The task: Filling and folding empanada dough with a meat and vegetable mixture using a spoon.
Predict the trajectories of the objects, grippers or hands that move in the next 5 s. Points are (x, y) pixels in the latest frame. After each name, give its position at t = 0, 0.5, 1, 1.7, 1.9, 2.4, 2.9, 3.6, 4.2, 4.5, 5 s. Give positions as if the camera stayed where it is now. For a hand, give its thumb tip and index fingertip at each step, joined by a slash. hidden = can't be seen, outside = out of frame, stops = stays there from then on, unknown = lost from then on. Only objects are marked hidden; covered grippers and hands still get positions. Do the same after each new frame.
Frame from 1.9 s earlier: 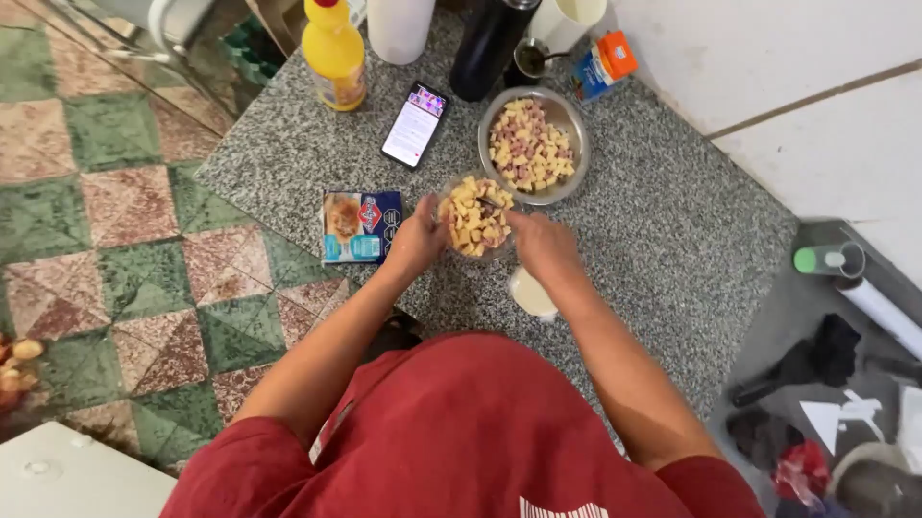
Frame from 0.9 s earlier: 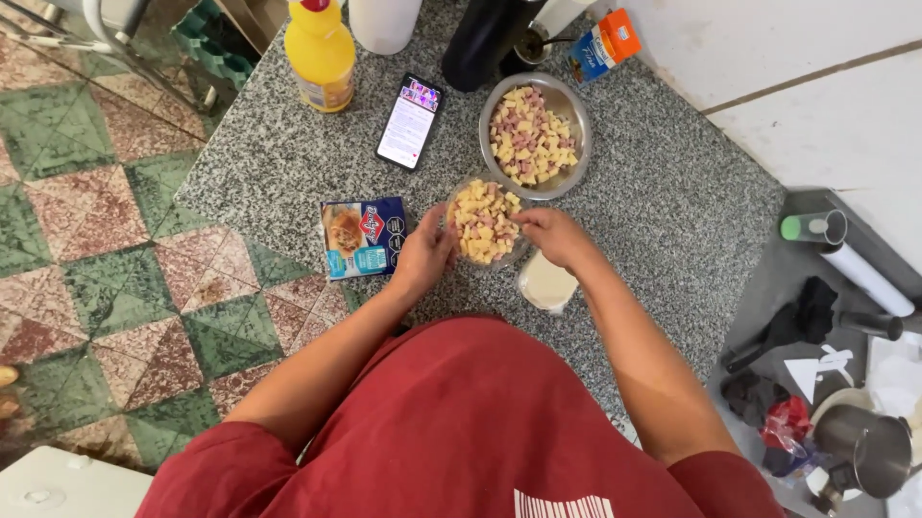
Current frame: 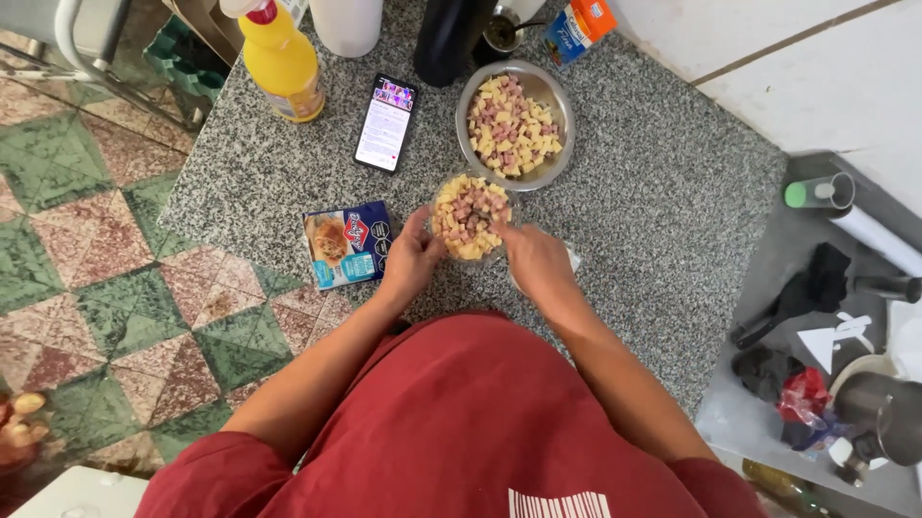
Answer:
metal spoon: (487, 223) (501, 212) (500, 226) (492, 201) (499, 208) (497, 232) (503, 245) (504, 243) (502, 228) (516, 205) (512, 208)
right hand: (508, 244)/(494, 232) (525, 226)/(512, 226) (526, 245)/(510, 246) (506, 210)/(493, 208) (514, 222)/(501, 215) (526, 264)/(503, 241) (529, 270)/(514, 262) (526, 259)/(515, 258) (527, 245)/(511, 241) (527, 234)/(517, 222) (527, 239)/(513, 226)

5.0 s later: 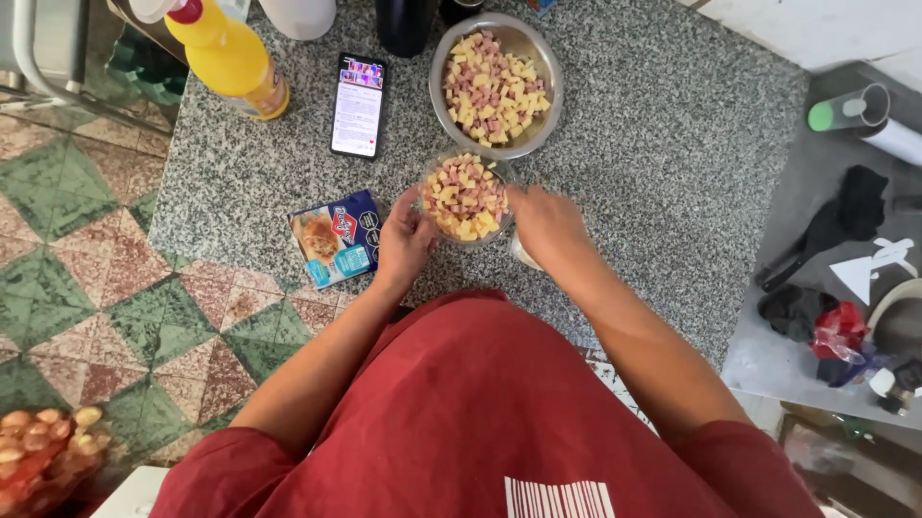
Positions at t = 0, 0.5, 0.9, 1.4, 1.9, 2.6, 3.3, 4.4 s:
metal spoon: (501, 180) (503, 200) (506, 204) (485, 222) (489, 206) (489, 222) (517, 182) (495, 204)
right hand: (521, 210)/(505, 198) (522, 213)/(505, 195) (521, 212)/(501, 195) (517, 260)/(493, 228) (510, 227)/(495, 216) (508, 242)/(489, 231) (535, 212)/(522, 193) (515, 233)/(497, 209)

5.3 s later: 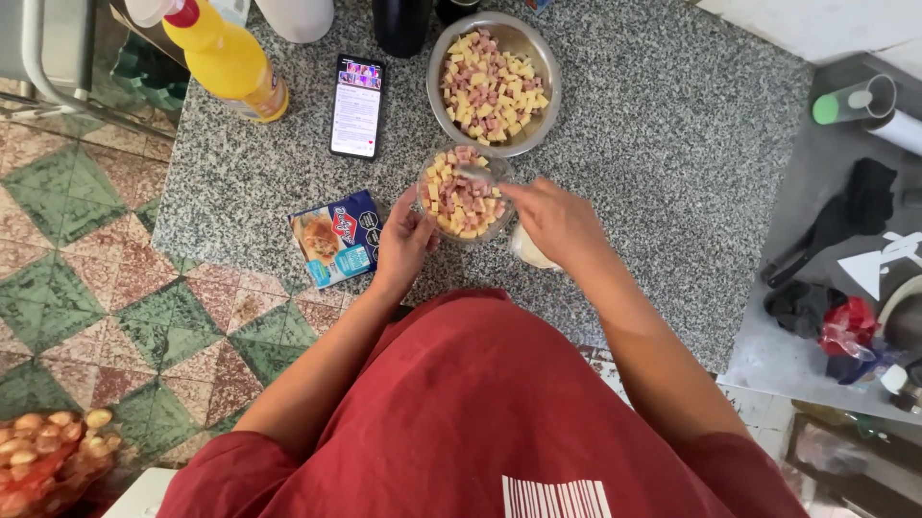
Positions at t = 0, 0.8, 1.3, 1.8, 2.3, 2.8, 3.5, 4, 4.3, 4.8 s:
metal spoon: (487, 180) (472, 182) (495, 168) (462, 166) (472, 166) (480, 197) (488, 228) (479, 202) (490, 236) (481, 204)
right hand: (519, 205)/(499, 191) (502, 212)/(482, 198) (518, 173)/(504, 177) (476, 170)/(470, 176) (489, 173)/(479, 178) (512, 220)/(492, 213) (522, 256)/(505, 244) (503, 217)/(489, 215) (515, 251)/(497, 248) (504, 223)/(489, 220)

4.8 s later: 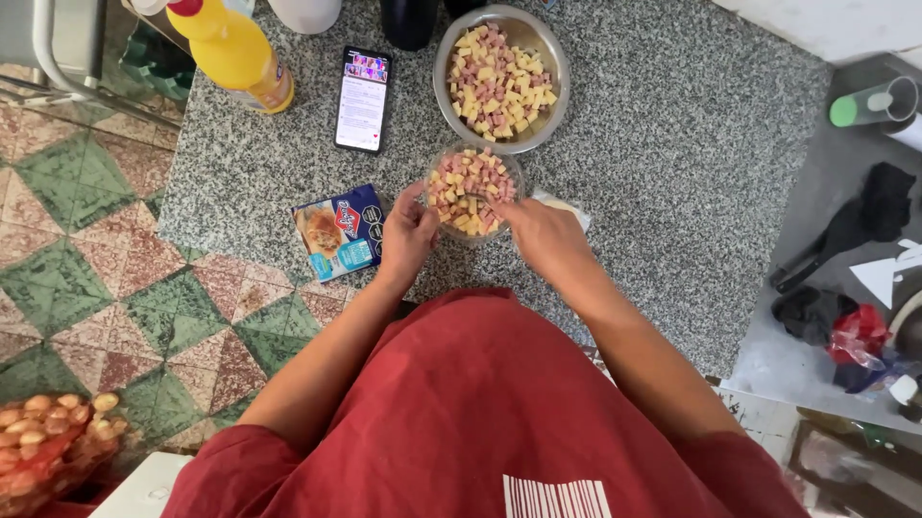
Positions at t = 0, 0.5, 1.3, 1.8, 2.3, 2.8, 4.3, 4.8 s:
metal spoon: (486, 200) (502, 234) (485, 216) (487, 229) (487, 227) (484, 209) (508, 211) (464, 202)
right hand: (509, 220)/(494, 217) (523, 252)/(522, 256) (493, 232)/(484, 230) (500, 234)/(493, 223) (500, 234)/(498, 226) (503, 231)/(508, 233) (523, 248)/(511, 218) (500, 243)/(474, 208)

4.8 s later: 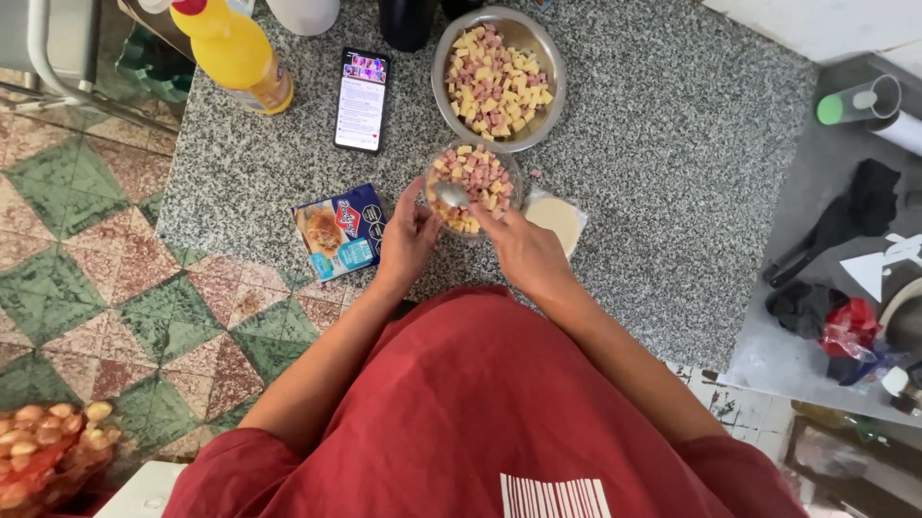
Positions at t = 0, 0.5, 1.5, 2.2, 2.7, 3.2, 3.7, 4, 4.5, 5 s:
metal spoon: (462, 200) (490, 187) (505, 239) stops
dark cloth: (801, 308) (801, 308) (801, 308) (801, 308) (801, 308) (806, 308) (896, 373) (881, 407) (862, 371) (807, 380)
left hand: (436, 218)/(418, 180) (435, 213)/(420, 179) (413, 193)/(411, 165) (403, 220)/(402, 196) (428, 217)/(437, 193) (617, 283)/(629, 260) (920, 398)/(920, 371) (862, 407)/(870, 394) (897, 392)/(885, 358) (845, 378)/(847, 345)
right hand: (499, 239)/(473, 204) (515, 228)/(499, 205) (537, 176)/(538, 164) (517, 187)/(501, 158) (676, 312)/(685, 295) (802, 331)/(808, 320) (851, 401)/(876, 389) outside (840, 363)/(861, 357) (806, 379)/(817, 347)

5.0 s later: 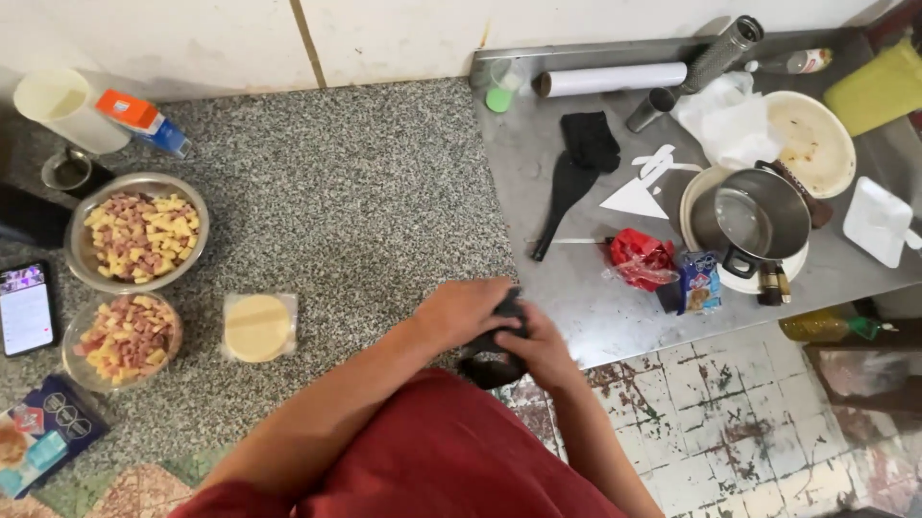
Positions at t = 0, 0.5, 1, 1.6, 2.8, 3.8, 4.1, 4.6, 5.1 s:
dark cloth: (497, 342) (611, 139) (629, 337) (614, 331) stops
stack of dough discs on plastic film: (259, 327) (259, 327) (259, 327) (259, 327) (257, 324) (260, 325) (279, 348) (270, 349) (267, 347)
left hand: (516, 323)/(511, 290) (350, 326)/(337, 295) (283, 405)/(284, 399) (282, 352)/(281, 348) (284, 342)/(280, 334) (277, 338)/(269, 345) (281, 353)/(283, 354) (269, 355)/(273, 362) (248, 355)/(244, 359)
right hand: (488, 342)/(494, 305) (585, 185)/(589, 177) (637, 342)/(639, 338) (493, 326)/(500, 306) (384, 382)/(394, 359) (389, 360)/(390, 337) (386, 356)/(384, 337) (311, 384)/(282, 368) (312, 387)/(285, 365)

